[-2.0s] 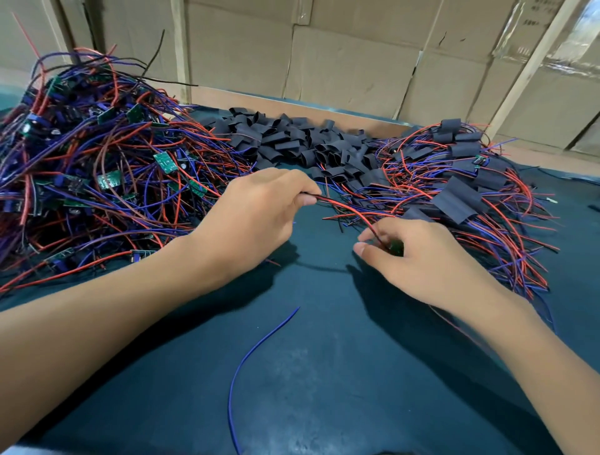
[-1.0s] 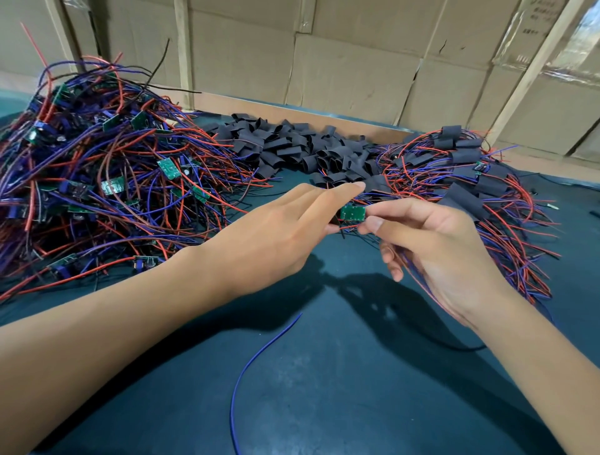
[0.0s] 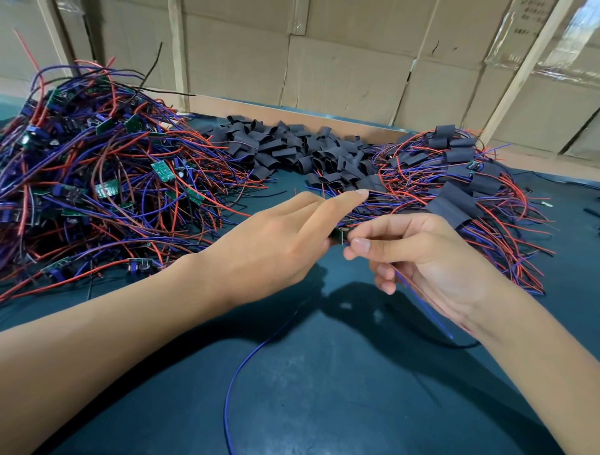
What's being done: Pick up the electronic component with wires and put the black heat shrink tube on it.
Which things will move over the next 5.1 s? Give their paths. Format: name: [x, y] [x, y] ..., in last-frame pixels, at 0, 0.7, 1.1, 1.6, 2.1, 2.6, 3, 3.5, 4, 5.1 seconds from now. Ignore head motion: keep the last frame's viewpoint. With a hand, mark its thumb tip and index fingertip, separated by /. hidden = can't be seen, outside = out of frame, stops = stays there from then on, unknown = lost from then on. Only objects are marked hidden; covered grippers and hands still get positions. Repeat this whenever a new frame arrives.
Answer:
green circuit board with wires: [340, 235] [347, 217] [352, 221] [403, 193] hidden hidden hidden hidden hidden hidden
black heat shrink tube: [333, 235] [336, 216] [343, 222] [400, 193] hidden hidden hidden hidden hidden hidden
green circuit board with wires: hidden hidden hidden hidden hidden hidden [302, 231] [337, 194] [328, 300] [393, 299]
left hand: [323, 234]/[352, 190] [318, 219]/[339, 186] [329, 227]/[342, 199] [325, 228]/[336, 196] [259, 217]/[239, 188] [241, 222]/[243, 213] [290, 224]/[282, 219] [314, 204]/[322, 198] [356, 243]/[360, 208] [314, 189]/[301, 182]
right hand: [357, 253]/[347, 244] [362, 231]/[351, 226] [358, 220]/[358, 222] [415, 196]/[416, 188] [479, 211]/[462, 202] [397, 223]/[373, 226] [392, 231]/[367, 233] [404, 194]/[377, 183] [365, 207]/[344, 222] [391, 193]/[374, 219]

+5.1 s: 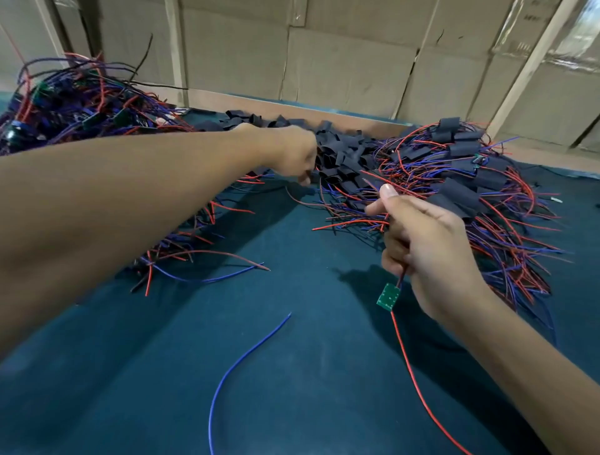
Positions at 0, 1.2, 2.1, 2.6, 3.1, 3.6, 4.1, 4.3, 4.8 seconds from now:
green circuit board with wires: [388, 296] [401, 294] [346, 260] [363, 236] [356, 212] [347, 218] [344, 215] [342, 221] [343, 225]
black heat shrink tube: hidden [323, 216] [273, 175] [283, 181] [316, 200] [323, 208] [323, 213] [328, 222] [333, 224]
left hand: [311, 184]/[299, 176] [322, 229]/[328, 205] [287, 178]/[284, 174] [292, 191]/[289, 173] [313, 209]/[314, 185] [319, 214]/[320, 188] [317, 217]/[324, 194] [321, 225]/[327, 206] [319, 224]/[329, 204]
right hand: [387, 186]/[369, 213] [356, 212]/[352, 232] [345, 245]/[347, 227] [369, 226]/[368, 230] [368, 227]/[356, 204] [359, 224]/[358, 204] [356, 228]/[359, 207] [346, 233]/[351, 213] [347, 235]/[346, 230]

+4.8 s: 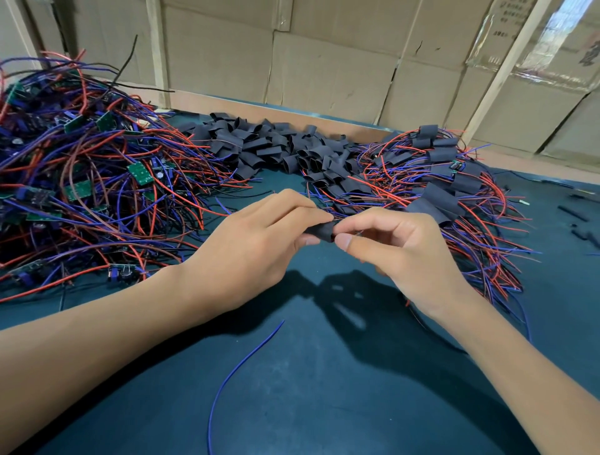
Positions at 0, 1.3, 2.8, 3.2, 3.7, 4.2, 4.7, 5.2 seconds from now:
green circuit board with wires: hidden [161, 174] [307, 229] [323, 247] [325, 253] [306, 240] [305, 246] [333, 223]
left hand: [310, 231]/[320, 211] [268, 202]/[279, 198] [290, 225]/[305, 211] [307, 234]/[316, 225] [310, 245]/[310, 242] [263, 147]/[263, 160] [249, 167]/[248, 164] [314, 220]/[321, 196]
right hand: [338, 242]/[337, 236] [365, 208]/[355, 196] [389, 194]/[382, 186] [322, 260]/[328, 193] [325, 264]/[321, 236] [322, 245]/[315, 250] [318, 243]/[315, 248] [347, 215]/[345, 239]

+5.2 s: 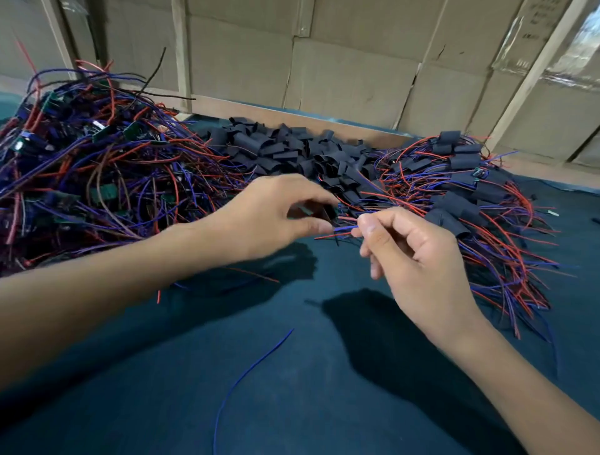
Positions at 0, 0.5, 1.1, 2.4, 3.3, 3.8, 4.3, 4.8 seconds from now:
green circuit board with wires: [349, 229] [338, 236] [329, 249] [374, 231] [349, 232] [338, 235] stops
black heat shrink tube: [314, 211] [322, 241] [317, 243] [283, 205] [311, 224] [320, 226] stops
left hand: [329, 226]/[337, 201] [326, 253]/[332, 220] [319, 243]/[316, 238] [288, 205]/[281, 200] [313, 219]/[304, 219] [319, 229]/[315, 208] [320, 229]/[319, 203] [321, 233]/[322, 206]
right hand: [364, 221]/[361, 246] [349, 235]/[348, 252] [340, 250]/[343, 266] [366, 240]/[359, 211] [353, 243]/[352, 228] [359, 234]/[347, 219] [356, 240]/[357, 226] [363, 238]/[357, 218]

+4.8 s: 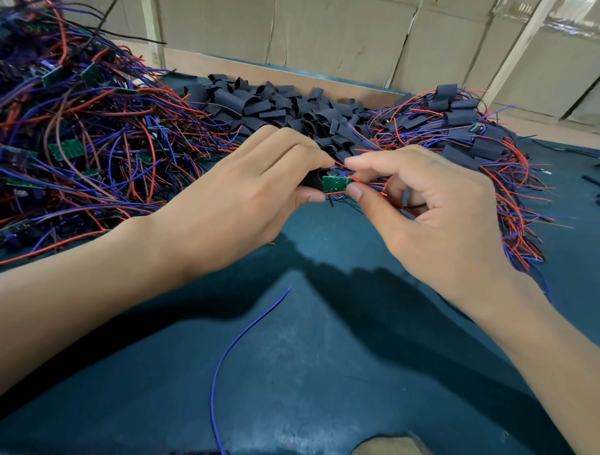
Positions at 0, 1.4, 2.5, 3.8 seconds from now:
green circuit board with wires: [335, 183] [339, 187] [481, 113] hidden
black heat shrink tube: [314, 179] [316, 183] [481, 113] hidden
left hand: [315, 183]/[315, 154] [320, 192]/[318, 161] [224, 177]/[202, 150] [272, 111]/[267, 107]
right hand: [361, 187]/[354, 163] [353, 191]/[363, 185] [490, 132]/[499, 115] [294, 114]/[295, 118]

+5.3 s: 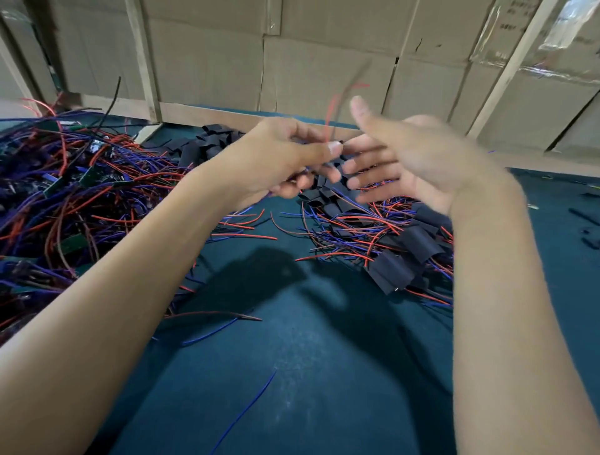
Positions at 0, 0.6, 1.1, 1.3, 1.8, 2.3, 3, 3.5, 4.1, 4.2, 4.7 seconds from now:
green circuit board with wires: [333, 131] [367, 120] [345, 154] [355, 136] [418, 114] [395, 107] [378, 102] [389, 93] [389, 103] [386, 105] [361, 110]
black heat shrink tube: hidden hidden hidden hidden [304, 184] [275, 200] [292, 161] [291, 159] hidden hidden hidden
left hand: [334, 150]/[330, 151] [305, 129]/[315, 141] [303, 179]/[312, 186] [313, 192]/[301, 178] [301, 190]/[305, 187] [295, 198]/[300, 168] [327, 184]/[321, 141] [323, 173]/[313, 131] [314, 166]/[310, 125] [309, 167]/[310, 128] [291, 160]/[299, 112]
right hand: [346, 107]/[343, 161] [354, 118]/[346, 137] [358, 139]/[347, 147] [372, 129]/[375, 131] [352, 139]/[370, 136] [332, 147]/[344, 140] [311, 144]/[323, 135] [314, 133]/[322, 130] [308, 134]/[312, 139] [309, 137]/[310, 146] [287, 142]/[292, 156]

